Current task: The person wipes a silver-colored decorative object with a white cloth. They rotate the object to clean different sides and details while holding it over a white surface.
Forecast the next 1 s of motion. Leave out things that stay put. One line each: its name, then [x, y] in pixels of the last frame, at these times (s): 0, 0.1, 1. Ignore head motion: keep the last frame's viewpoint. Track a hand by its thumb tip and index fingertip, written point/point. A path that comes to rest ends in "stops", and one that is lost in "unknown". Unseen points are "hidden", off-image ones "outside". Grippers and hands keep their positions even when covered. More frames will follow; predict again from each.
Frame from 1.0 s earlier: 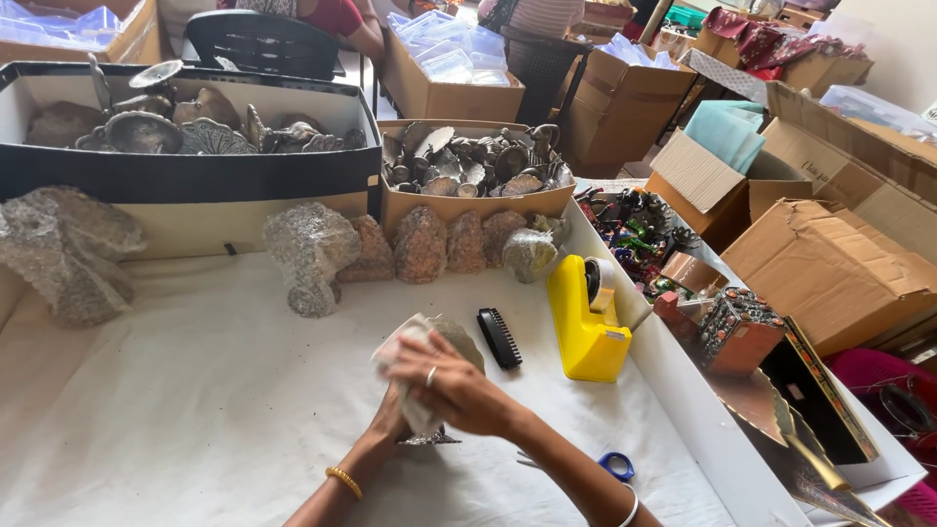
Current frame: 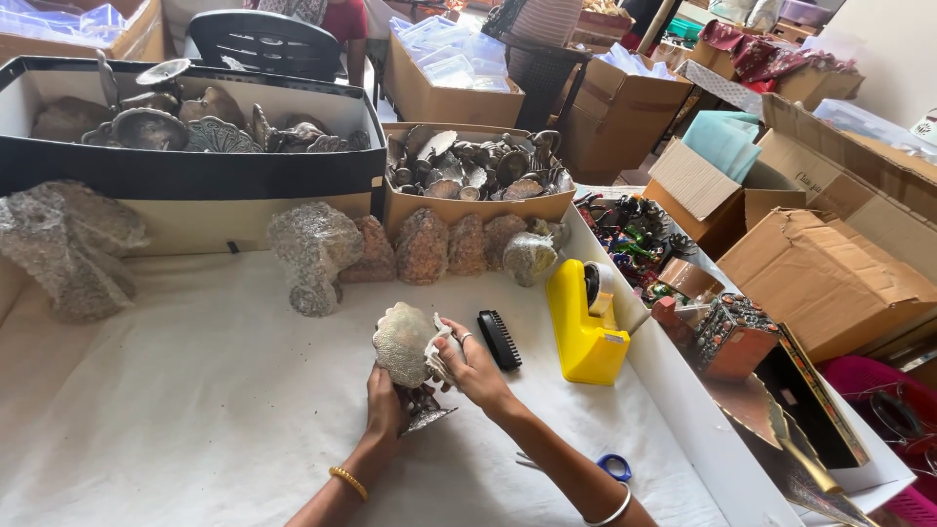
right hand: [439, 340]/[439, 323] [438, 343]/[439, 325] [413, 397]/[439, 375]

